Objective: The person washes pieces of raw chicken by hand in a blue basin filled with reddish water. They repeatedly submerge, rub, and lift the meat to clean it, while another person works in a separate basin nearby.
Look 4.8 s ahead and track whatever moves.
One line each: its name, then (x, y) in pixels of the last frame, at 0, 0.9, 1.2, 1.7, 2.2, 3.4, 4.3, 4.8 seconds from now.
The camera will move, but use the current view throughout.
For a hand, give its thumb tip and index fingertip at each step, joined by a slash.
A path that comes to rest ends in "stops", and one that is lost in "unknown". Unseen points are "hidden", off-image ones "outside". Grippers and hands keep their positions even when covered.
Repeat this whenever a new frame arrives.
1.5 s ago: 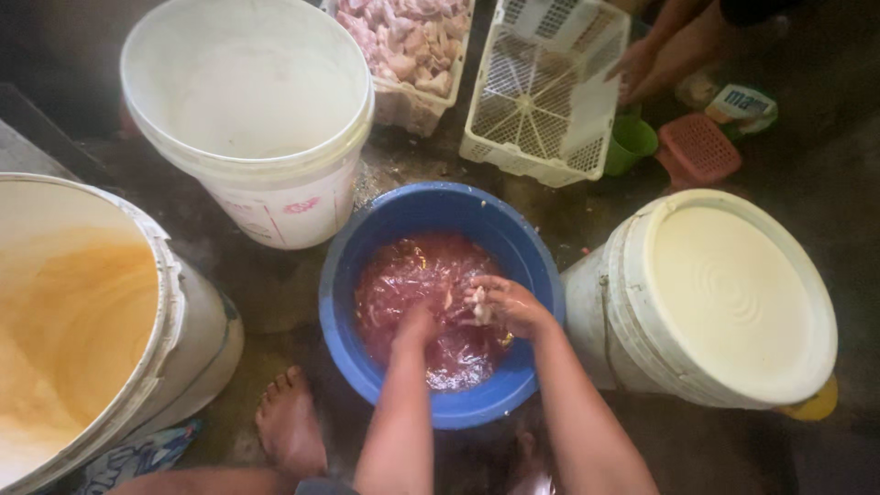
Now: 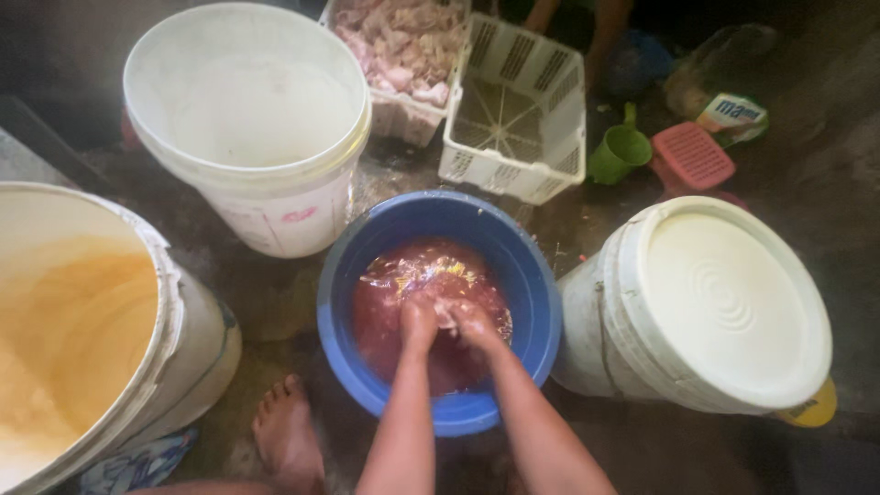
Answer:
handful of raw chicken pieces: (444, 315) (443, 302) (447, 313) (449, 316) (436, 327) (408, 332) (453, 262) hidden
left hand: (423, 293)/(430, 298) (439, 297)/(442, 300) (440, 298)/(444, 304) (439, 305)/(445, 304) (419, 299)/(417, 293) (367, 286)/(389, 291) (451, 264)/(438, 228) (415, 332)/(409, 310)
right hand: (448, 305)/(442, 309) (449, 299)/(445, 290) (453, 302)/(448, 303) (456, 306)/(449, 323) (436, 317)/(441, 310) (403, 332)/(405, 316) (461, 265)/(465, 241) (453, 347)/(457, 329)

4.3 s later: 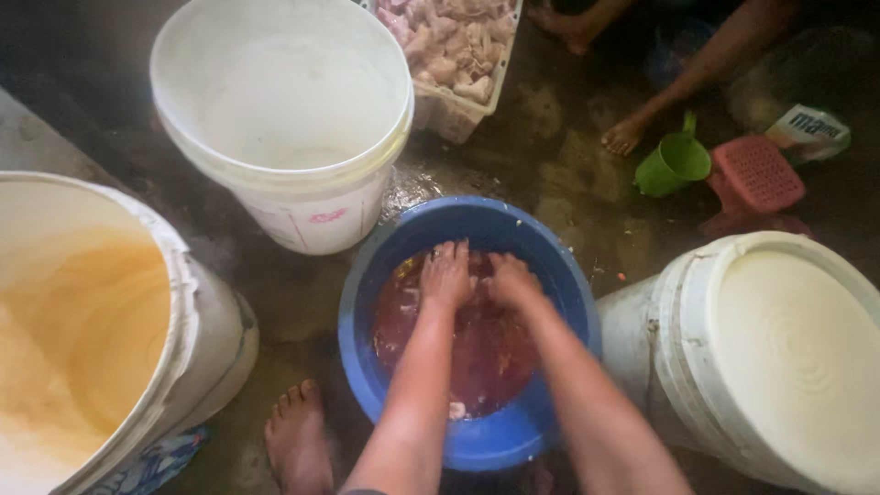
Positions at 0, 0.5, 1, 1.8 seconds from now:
left hand: (475, 281)/(463, 242) (434, 348)/(428, 324) (451, 375)/(446, 366) (469, 354)/(462, 342)
right hand: (485, 283)/(491, 256) (473, 367)/(478, 346) (454, 369)/(457, 362) (474, 344)/(477, 331)

